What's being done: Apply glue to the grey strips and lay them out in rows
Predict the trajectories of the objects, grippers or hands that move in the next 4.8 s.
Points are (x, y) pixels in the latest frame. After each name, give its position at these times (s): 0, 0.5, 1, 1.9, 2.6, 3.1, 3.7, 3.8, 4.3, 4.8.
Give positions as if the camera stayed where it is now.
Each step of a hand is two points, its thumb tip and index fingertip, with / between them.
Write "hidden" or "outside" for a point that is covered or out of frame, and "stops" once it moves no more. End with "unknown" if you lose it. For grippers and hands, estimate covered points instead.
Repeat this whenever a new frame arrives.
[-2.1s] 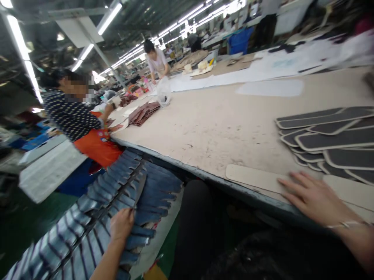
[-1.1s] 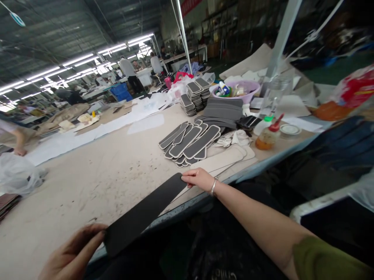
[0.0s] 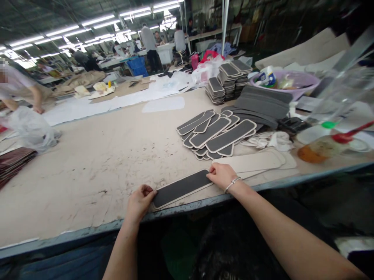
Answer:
dark grey strip: (182, 187) (185, 186) (181, 189) (183, 188) (182, 188) (183, 187) (180, 186) (180, 188) (180, 187) (175, 181)
beige backing strip: (183, 195) (183, 195) (183, 195) (183, 195) (183, 195) (183, 195) (180, 192) (181, 195) (181, 194) (177, 187)
left hand: (156, 191)/(152, 193) (156, 191)/(153, 194) (156, 191)/(152, 193) (156, 193)/(152, 190) (156, 193)/(152, 192) (156, 193)/(154, 194) (156, 192)/(154, 192) (156, 192)/(154, 192) (156, 191)/(152, 191) (149, 187)/(144, 185)
right hand: (209, 175)/(210, 174) (209, 174)/(211, 175) (209, 174)/(210, 174) (209, 175)/(210, 174) (209, 175)/(209, 173) (209, 175)/(210, 174) (171, 216)/(172, 188) (180, 207)/(184, 181) (200, 181)/(202, 169) (205, 167)/(209, 176)

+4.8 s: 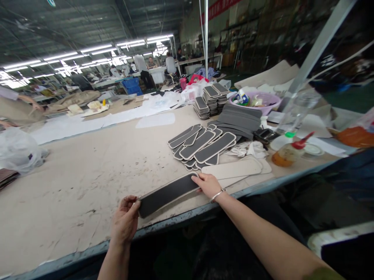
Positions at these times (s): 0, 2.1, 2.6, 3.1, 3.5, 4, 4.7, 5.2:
dark grey strip: (168, 194) (188, 137) stops
beige backing strip: (231, 169) (231, 169) (220, 171) (222, 173) (196, 181) (176, 190) (186, 188) (177, 199)
left hand: (141, 200)/(135, 199) (200, 148)/(191, 141) (219, 178)/(214, 163) (218, 168)/(219, 162) (182, 183)/(181, 178) (161, 196)/(160, 192) (173, 203)/(167, 189) (166, 196)/(165, 198)
right hand: (193, 177)/(198, 185) (229, 150)/(230, 141) (253, 142)/(253, 137) (232, 154)/(230, 144) (225, 158)/(222, 150) (198, 192)/(194, 187) (198, 189)/(195, 180) (194, 182)/(187, 174)

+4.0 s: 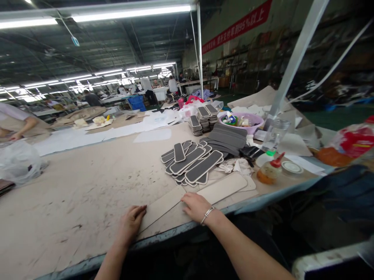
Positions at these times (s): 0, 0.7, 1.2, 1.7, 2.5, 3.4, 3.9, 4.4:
dark grey strip: (179, 152) (179, 152) (179, 152) (179, 152) (179, 152) (182, 160) (174, 170) (157, 196)
beige backing strip: (162, 205) (174, 204) (159, 214) (224, 172) (224, 162) (224, 162) (224, 162) (209, 201)
bundle of beige-edged grey strips: (184, 159) (184, 159) (184, 159) (184, 159) (183, 160) (188, 167) (179, 172) (161, 195)
left hand: (147, 212)/(148, 207) (159, 219)/(155, 205) (152, 211)/(151, 214) unknown
right hand: (184, 209)/(181, 203) (185, 205)/(183, 195) (177, 198)/(170, 189) (204, 174)/(201, 165) (201, 178)/(200, 169) (200, 176)/(205, 165) (191, 175)/(195, 165) (215, 201)/(213, 179)

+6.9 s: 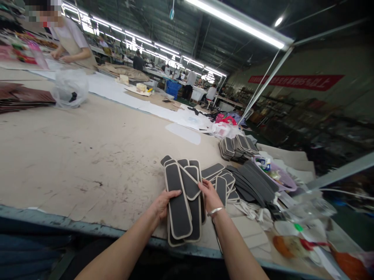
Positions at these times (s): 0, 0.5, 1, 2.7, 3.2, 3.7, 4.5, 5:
bundle of beige-edged grey strips: (182, 201) (178, 196) (172, 196) (176, 201) (175, 207) (180, 198) (176, 182) (175, 181)
left hand: (181, 193)/(182, 187) (173, 182)/(176, 180) (158, 176)/(170, 177) (169, 177)/(175, 176) (152, 173)/(153, 172) (161, 174)/(160, 172) (180, 193)/(177, 180) (177, 186)/(175, 175)
right hand: (199, 183)/(198, 180) (181, 192)/(192, 168) (171, 182)/(170, 176) (176, 193)/(188, 174) (168, 206)/(174, 191) (174, 194)/(179, 186) (177, 198)/(191, 171) (171, 192)/(187, 175)

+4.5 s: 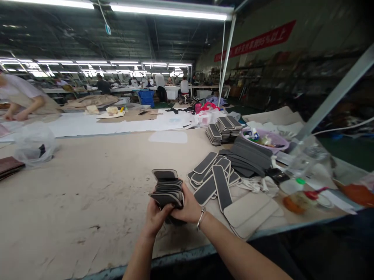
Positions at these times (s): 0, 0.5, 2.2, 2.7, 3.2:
bundle of beige-edged grey strips: (168, 194) (168, 192) (141, 207) (136, 218) (136, 218)
left hand: (173, 204)/(166, 192) (168, 199)/(164, 188) (141, 198)/(130, 194) (200, 166)/(193, 163) (214, 170)/(206, 170)
right hand: (171, 211)/(176, 178) (165, 206)/(176, 183) (223, 196)/(231, 183) (225, 187)/(228, 185) (224, 181)/(229, 177)

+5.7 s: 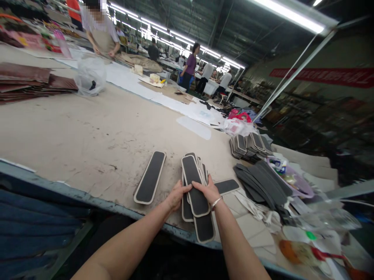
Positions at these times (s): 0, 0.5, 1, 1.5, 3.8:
bundle of beige-edged grey strips: (196, 194) (185, 186) (196, 194) (199, 175) (151, 175)
left hand: (193, 185)/(192, 178) (182, 182)/(178, 187) (186, 175)/(178, 171) (198, 178)/(195, 162) unknown

